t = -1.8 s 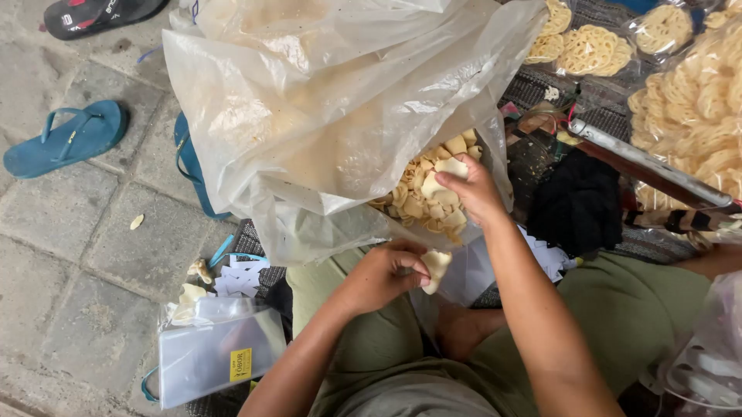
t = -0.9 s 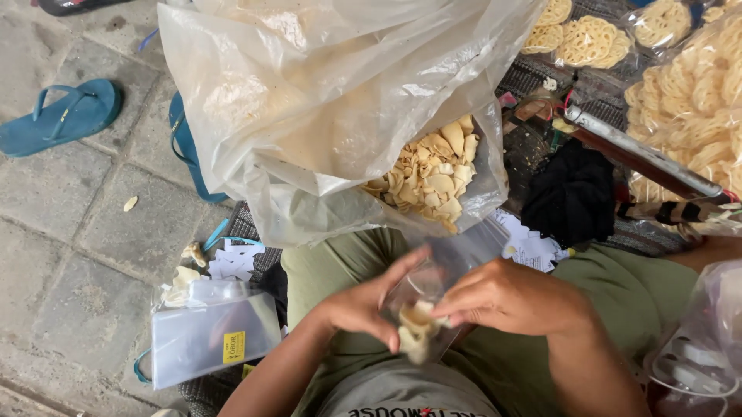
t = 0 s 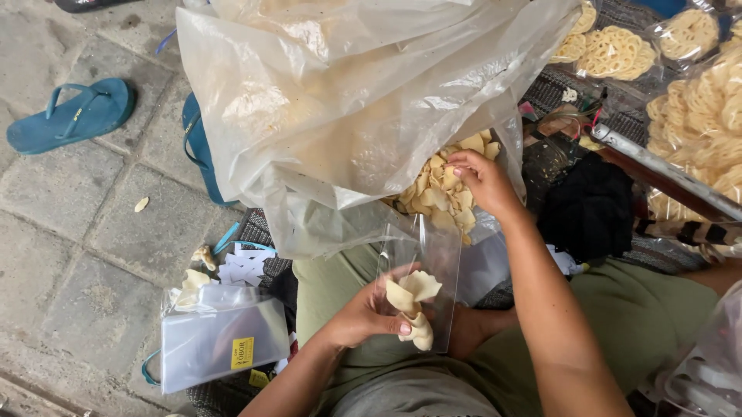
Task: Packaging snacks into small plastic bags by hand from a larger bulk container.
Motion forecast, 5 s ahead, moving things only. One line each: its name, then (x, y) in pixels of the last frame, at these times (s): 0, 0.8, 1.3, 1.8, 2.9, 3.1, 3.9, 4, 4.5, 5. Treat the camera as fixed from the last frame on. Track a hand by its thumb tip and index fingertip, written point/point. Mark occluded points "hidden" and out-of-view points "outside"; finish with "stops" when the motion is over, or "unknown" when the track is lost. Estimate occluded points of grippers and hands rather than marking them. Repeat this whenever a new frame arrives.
small clear plastic bag: (417, 290) (442, 346) (440, 326) (436, 324) (435, 295) (445, 289) (438, 326) (431, 317) (424, 305) (411, 265)
pale curled cracker: (420, 286) (441, 348) (437, 331) (434, 327) (435, 296) (446, 287) hidden hidden hidden hidden
bunch of pale crackers: hidden hidden hidden hidden (454, 204) (474, 242) (442, 324) (433, 314) (429, 302) (416, 251)
left hand: (409, 331)/(417, 265) (421, 376)/(449, 320) (416, 363)/(445, 309) (411, 363)/(442, 308) (422, 336)/(436, 294) (441, 327)/(447, 266) (417, 364)/(439, 317) (414, 356)/(431, 313) (412, 347)/(426, 307) (409, 302)/(405, 245)
right hand: (458, 170)/(449, 159) (433, 212)/(398, 189) (458, 185)/(456, 171) (459, 187)/(452, 174) (453, 204)/(451, 178) (468, 256)/(466, 235) (459, 164)/(473, 136) (455, 159)/(470, 136) (442, 210)/(435, 175) (425, 187)/(422, 181)

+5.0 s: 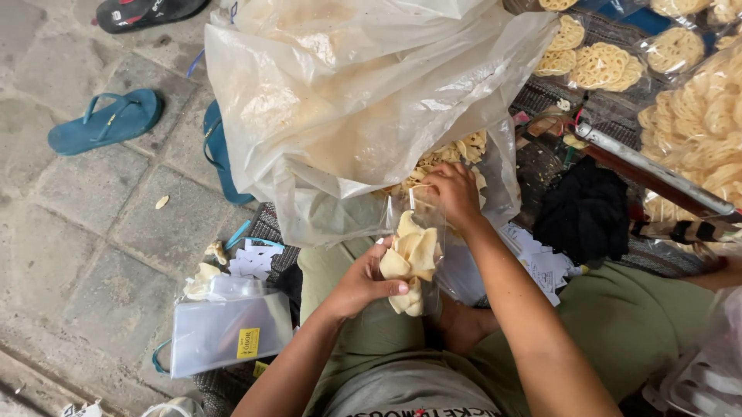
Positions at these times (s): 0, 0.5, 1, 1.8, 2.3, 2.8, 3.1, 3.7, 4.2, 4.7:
small clear plastic bag: (412, 257) (424, 262) (443, 288) (443, 342) (429, 282) (467, 321) (474, 285) (455, 337) (468, 331) (495, 309)
white printed paper label: hidden hidden hidden hidden hidden hidden hidden hidden (532, 268) (568, 280)
bunch of pale crackers: (416, 243) (431, 257) hidden hidden hidden hidden hidden hidden hidden hidden
large rounded cracker: hidden (496, 167) (478, 263) (438, 330) (415, 274) (452, 305) (462, 289) (455, 312) (450, 328) (480, 303)
folded oval cracker: hidden hidden hidden hidden (465, 174) (503, 277) (515, 276) (493, 310) (478, 333) (510, 309)
left hand: (409, 291)/(406, 239) (418, 293)/(423, 233) (429, 304)/(451, 261) (442, 359)/(465, 308) (428, 309)/(430, 238) (452, 332)/(483, 276) (473, 321)/(480, 244) (468, 361)/(488, 311) (457, 360)/(482, 297) (492, 331)/(507, 265)
right hand: (427, 191)/(425, 184) (499, 159)/(509, 150) (489, 242)/(481, 236) (437, 309)/(437, 314) (460, 180)/(462, 161) (513, 283)/(495, 265) (512, 276)/(520, 256) (469, 312)/(466, 311) (540, 262)/(539, 259) (584, 282)/(567, 275)

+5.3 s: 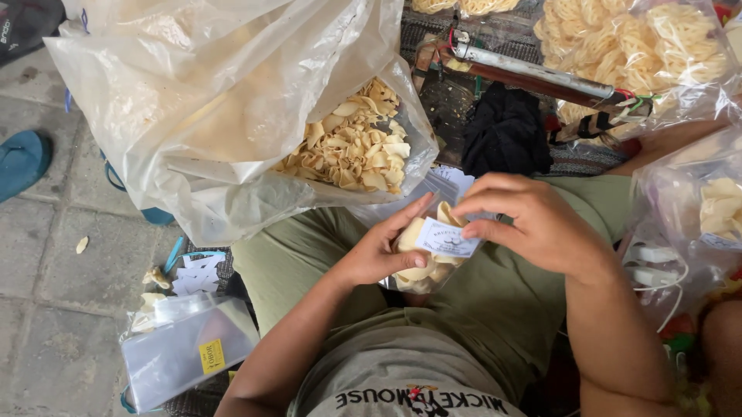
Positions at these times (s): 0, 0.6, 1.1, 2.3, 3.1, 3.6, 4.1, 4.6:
small clear plastic bag: (429, 253) (457, 256) (491, 249) (480, 194) (500, 154) (501, 153) (535, 128) (499, 182)
white printed paper label: (448, 239) (464, 272) (490, 205) (484, 198) (515, 129) (516, 127) (515, 146) (512, 175)
left hand: (426, 262)/(426, 194) (448, 284)/(444, 203) (478, 248)/(470, 240) (462, 178)/(455, 173) (481, 87)/(479, 89) (483, 85)/(481, 87) (529, 104)/(527, 100) (464, 125)/(462, 128)
right hand: (462, 233)/(453, 219) (506, 252)/(515, 204) (544, 245)/(542, 250) (519, 194)/(520, 194) (561, 110)/(559, 118) (563, 109)/(562, 121) (558, 125)/(592, 94) (523, 239)/(556, 158)

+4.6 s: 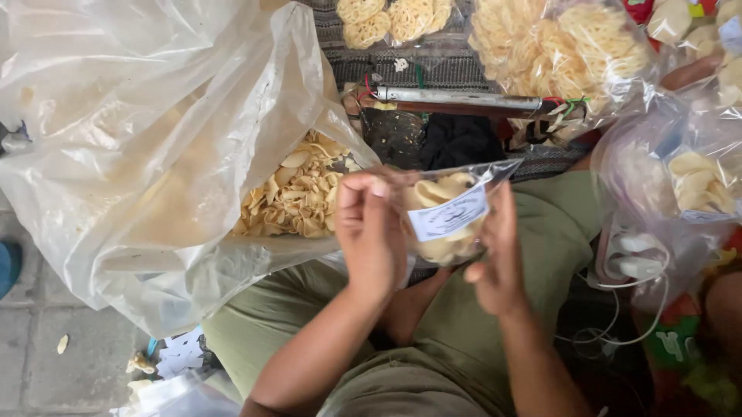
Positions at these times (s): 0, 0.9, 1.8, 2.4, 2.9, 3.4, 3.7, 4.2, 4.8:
small clear plastic bag: (449, 214) (656, 169) hidden hidden hidden hidden hidden hidden hidden
small clear plastic bag: hidden (395, 246) (314, 322) (269, 306) (289, 315) (360, 311) (370, 304) (352, 284) (354, 307)
pale rounded cracker: hidden hidden hidden hidden hidden (320, 184) (353, 185) (342, 244) (352, 296)
left hand: (384, 181)/(383, 183) (402, 252)/(398, 250) (280, 314)/(279, 309) (254, 305)/(263, 302) (249, 319)/(262, 318) (340, 287)/(336, 285) (347, 276)/(347, 272) (348, 272)/(347, 270) (354, 318)/(349, 318)
right hand: (472, 281)/(500, 179) (555, 240)/(532, 225) (327, 313)/(324, 288) (268, 194)/(260, 193) (328, 209)/(325, 211) (329, 186)/(318, 193) (348, 180)/(347, 157) (350, 237)/(343, 241) (342, 179)/(319, 157)

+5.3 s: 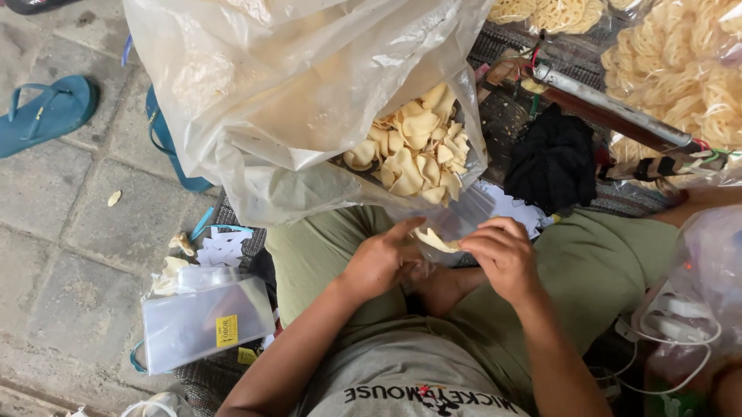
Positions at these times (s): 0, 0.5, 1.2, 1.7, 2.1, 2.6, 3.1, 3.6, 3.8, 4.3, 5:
small clear plastic bag: (420, 261) (444, 269) (391, 268) (428, 291) (424, 288) (431, 260) (445, 262) (422, 317) (429, 306) (394, 272) (398, 278)
pale rounded cracker: hidden hidden (382, 301) (397, 316) hidden hidden hidden hidden hidden hidden hidden
pale curled cracker: (437, 240) (422, 247) (399, 258) (424, 293) hidden hidden hidden hidden hidden hidden hidden
pale cracker piece: hidden hidden (417, 176) (452, 283) (420, 279) hidden hidden hidden hidden hidden hidden
large wavy cracker: hidden hidden hidden hidden (410, 168) (466, 207) (460, 261) (422, 305) (430, 312) (392, 268) (395, 265)
left hand: (422, 266)/(419, 266) (474, 274)/(478, 267) (382, 317)/(395, 250) (404, 328)/(426, 263) (393, 330)/(416, 275) (400, 286)/(407, 234) (417, 293)/(422, 245) (424, 354)/(436, 298) (424, 338)/(430, 263) (386, 315)/(392, 237) (391, 311)/(401, 254)
right hand: (465, 245)/(458, 245) (453, 247)/(458, 260) (423, 171)/(409, 162) (470, 288)/(442, 258) (420, 179)/(407, 141) (499, 197)/(506, 204) (488, 242)/(490, 249) (413, 324)/(409, 299) (436, 205)/(454, 150) (404, 172)/(398, 166) (386, 147)/(391, 130)

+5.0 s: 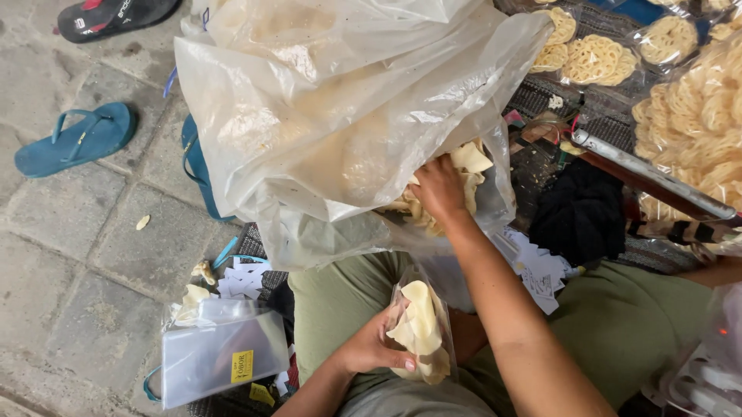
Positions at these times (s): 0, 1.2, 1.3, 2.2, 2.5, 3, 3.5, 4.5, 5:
small clear plastic bag: (422, 330) (449, 280) (454, 287) (469, 354) (443, 332) (468, 328) (496, 333) (547, 336) (545, 324)
white printed paper label: hidden hidden hidden hidden (539, 280) (554, 262) (488, 343) (538, 354) (535, 349)
large wavy cracker: (420, 316) (439, 278) (447, 287) hidden hidden hidden hidden hidden hidden
long oval cracker: hidden (498, 243) (493, 277) (463, 351) (438, 330) (470, 321) hidden hidden hidden
left hand: (415, 366)/(425, 303) (449, 318)/(423, 247) (457, 321)/(435, 251) (461, 376)/(480, 327) (434, 342)/(444, 316) (472, 345)/(475, 277) (500, 368)/(512, 284) (528, 322)/(553, 299) (520, 328)/(539, 300)
right hand: (411, 186)/(418, 171) (526, 239)/(526, 215) (507, 271)/(494, 255) (540, 390)/(510, 333) (542, 279)/(547, 255) (560, 268)/(559, 252) (497, 342)/(516, 353) (575, 340)/(552, 316) (588, 332)/(587, 334)

